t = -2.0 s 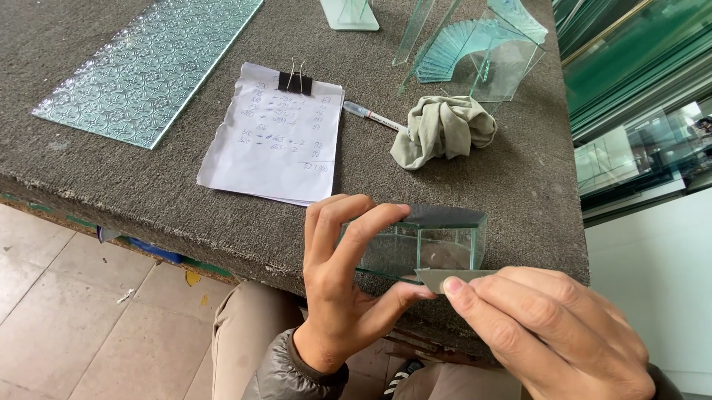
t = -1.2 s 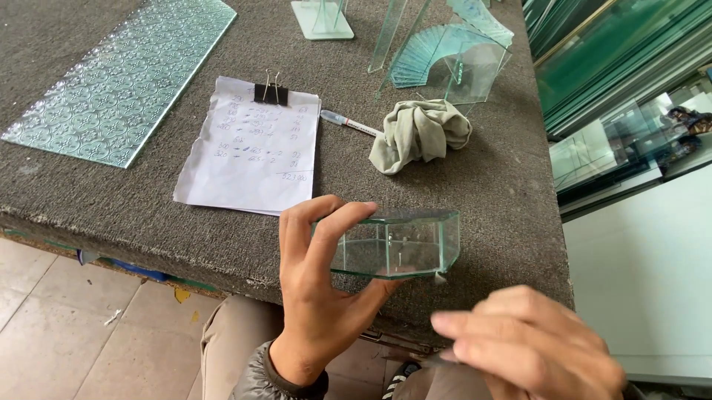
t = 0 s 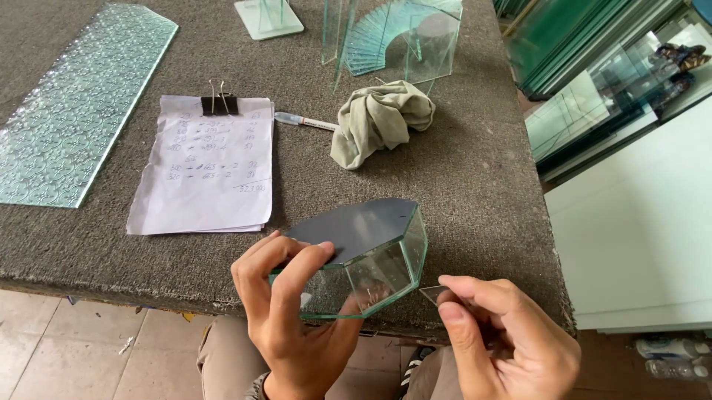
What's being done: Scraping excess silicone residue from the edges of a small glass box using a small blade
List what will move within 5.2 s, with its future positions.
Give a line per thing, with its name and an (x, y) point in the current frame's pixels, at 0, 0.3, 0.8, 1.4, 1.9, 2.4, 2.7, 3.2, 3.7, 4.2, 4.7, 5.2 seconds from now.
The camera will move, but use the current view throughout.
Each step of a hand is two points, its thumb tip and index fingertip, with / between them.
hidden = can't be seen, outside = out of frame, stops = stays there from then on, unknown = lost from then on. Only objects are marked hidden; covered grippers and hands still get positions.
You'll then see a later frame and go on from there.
small metal blade: (436, 294) (433, 291) (431, 294) (434, 293) (437, 297) (437, 279) (424, 289) (426, 288) (424, 284) (475, 269) (478, 288) (480, 306)
left hand: (351, 275)/(325, 250) (363, 283)/(328, 253) (358, 279)/(329, 253) (364, 284)/(330, 252) (362, 276)/(328, 249) (357, 267)/(327, 244) (365, 266)/(327, 244) (363, 266)/(327, 246) (361, 268)/(328, 246) (356, 269)/(329, 245) (350, 272)/(325, 239) (355, 273)/(308, 221)
right hand: (449, 297)/(444, 282) (448, 292)/(443, 281) (444, 297)/(440, 284) (448, 297)/(442, 284) (452, 314)/(447, 295) (443, 306)/(443, 296) (425, 322)/(427, 303) (428, 311)/(427, 298) (432, 308)/(424, 302) (472, 281)/(443, 248) (413, 380)/outside (431, 314)/(444, 280)

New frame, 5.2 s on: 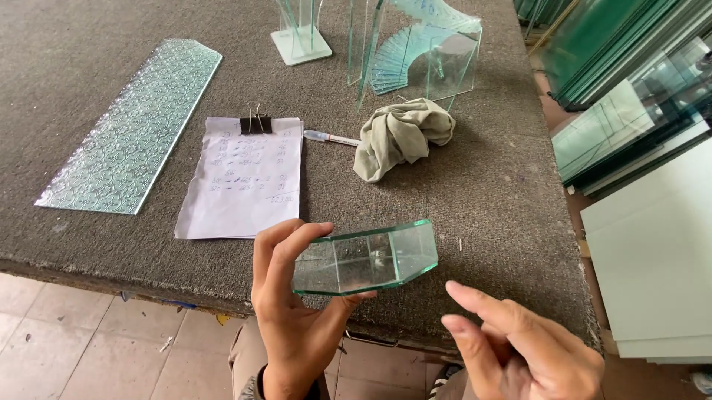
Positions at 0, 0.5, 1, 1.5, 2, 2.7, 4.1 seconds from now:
small faceted glass box with dark base: (365, 259) (372, 263) (379, 263) (379, 263) (380, 264) (364, 269) (370, 266)
small metal blade: (490, 314) (493, 331) (440, 303) (420, 313) (411, 323) (483, 298) (447, 329)
left hand: (369, 278)/(328, 229) (371, 278)/(338, 244) (369, 278)/(343, 252) (381, 281)/(350, 257) (375, 279)/(354, 258) (370, 290)/(317, 250) (364, 290)/(400, 270)
right hand: (440, 318)/(452, 286) (480, 333)/(456, 320) (457, 302)/(444, 316) (441, 310)/(430, 311) (433, 319)/(421, 321) (488, 304)/(478, 303) (404, 291)/(409, 289)

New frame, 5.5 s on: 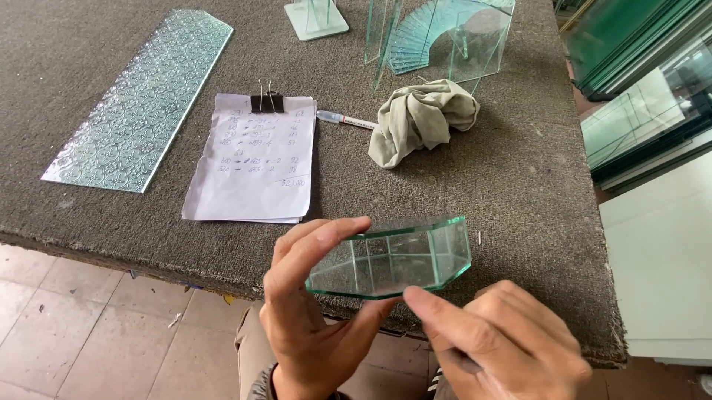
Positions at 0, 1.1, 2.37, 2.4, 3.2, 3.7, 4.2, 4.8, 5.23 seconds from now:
small faceted glass box with dark base: (387, 260) (412, 270) (419, 267) (418, 268) (422, 269) (423, 269) (424, 270) (408, 256) (386, 229)
left hand: (399, 284)/(331, 240) (445, 288)/(373, 280) (448, 283)/(378, 287) (448, 283)/(379, 287) (452, 284)/(384, 290) (453, 284)/(382, 290) (454, 283)/(383, 291) (423, 277)/(347, 263) (239, 286)/(282, 296)
right hand: (437, 285)/(411, 287) (498, 297)/(485, 306) (498, 299)/(484, 311) (496, 301)/(481, 311) (499, 299)/(486, 308) (494, 308)/(479, 312) (495, 305)/(480, 310) (463, 270)/(494, 188) (446, 239)/(458, 187)

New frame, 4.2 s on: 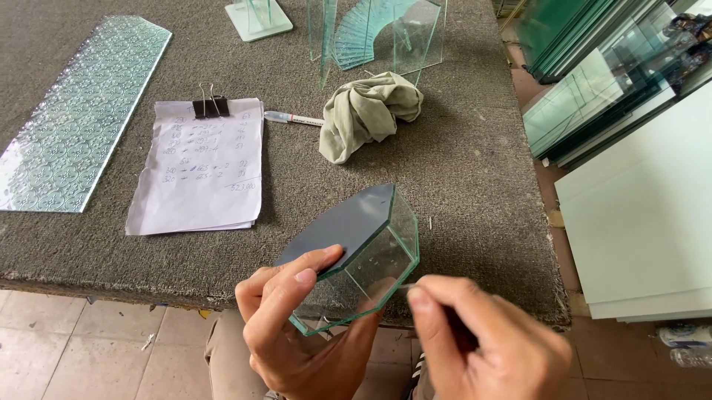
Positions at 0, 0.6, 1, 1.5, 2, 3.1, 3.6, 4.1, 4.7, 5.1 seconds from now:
small faceted glass box with dark base: (352, 260) (336, 248) (323, 224) (312, 217) (309, 225) (278, 278) (279, 288) (265, 286) (282, 279) (257, 301)
small metal blade: (407, 287) hidden hidden hidden hidden (357, 308) (371, 301) (368, 291) (368, 296) (362, 310)
left hand: (386, 270)/(307, 286) (356, 267)/(269, 262) (156, 298)/(219, 303) (299, 224)/(323, 211) (293, 255)/(261, 233) (241, 296)/(219, 320) (232, 312)/(253, 316) (166, 333)/(236, 295) (100, 317)/(155, 343) (195, 335)/(203, 281)
right hand: (422, 286)/(412, 292) (396, 256)/(419, 174) (383, 228)/(388, 177) (370, 236)/(374, 185) (374, 251)/(366, 205) (358, 283)/(337, 254) (362, 279)/(352, 255) (358, 272)/(347, 243) (349, 276)/(348, 248) (338, 287)/(336, 262)

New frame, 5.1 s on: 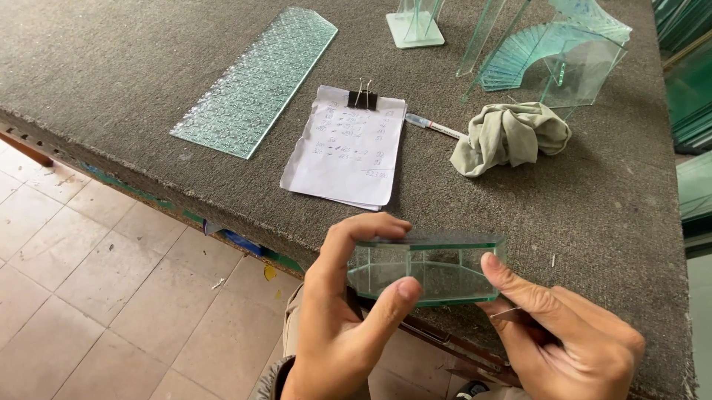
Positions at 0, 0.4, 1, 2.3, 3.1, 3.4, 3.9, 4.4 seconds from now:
small faceted glass box with dark base: (425, 270) (423, 274) (445, 281) (375, 262) (404, 284) (395, 284) (391, 277) (376, 282)
small metal blade: (505, 312) (488, 325) (503, 353) (418, 254) (500, 302) (461, 281) (418, 306) (509, 287)
left hand: (410, 276)/(401, 238) (391, 259)/(384, 261) (448, 321)/(415, 275) (358, 295)/(342, 245) (362, 342)/(374, 301) (360, 349)/(365, 301) (400, 309)/(388, 284) (391, 312)/(351, 305)
right hand: (479, 285)/(492, 261) (476, 296)/(477, 272) (526, 301)/(491, 275) (481, 212)/(474, 222) (508, 181)/(504, 181) (588, 257)/(574, 252) (457, 317)/(441, 303) (499, 281)/(491, 275)

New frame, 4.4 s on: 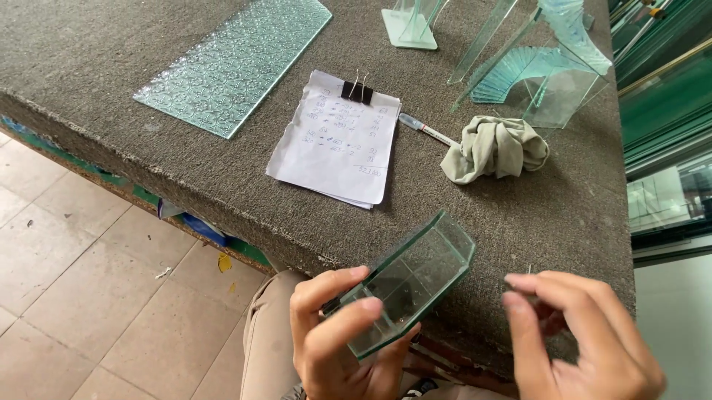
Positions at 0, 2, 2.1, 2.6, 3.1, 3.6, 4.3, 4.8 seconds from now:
small faceted glass box with dark base: (403, 282) (385, 286) (386, 287) (384, 287) (383, 285) (383, 287) (381, 287) (375, 289)
small metal blade: (523, 293) hidden (419, 287) (403, 296) (415, 279) (408, 291) (390, 342) (398, 318)
left hand: (415, 315)/(378, 307) (399, 302)/(353, 299) (404, 304)/(352, 300) (398, 307)/(349, 300) (404, 307)/(350, 299) (402, 311)/(349, 301) (357, 335)/(353, 301) (376, 326)/(352, 300)

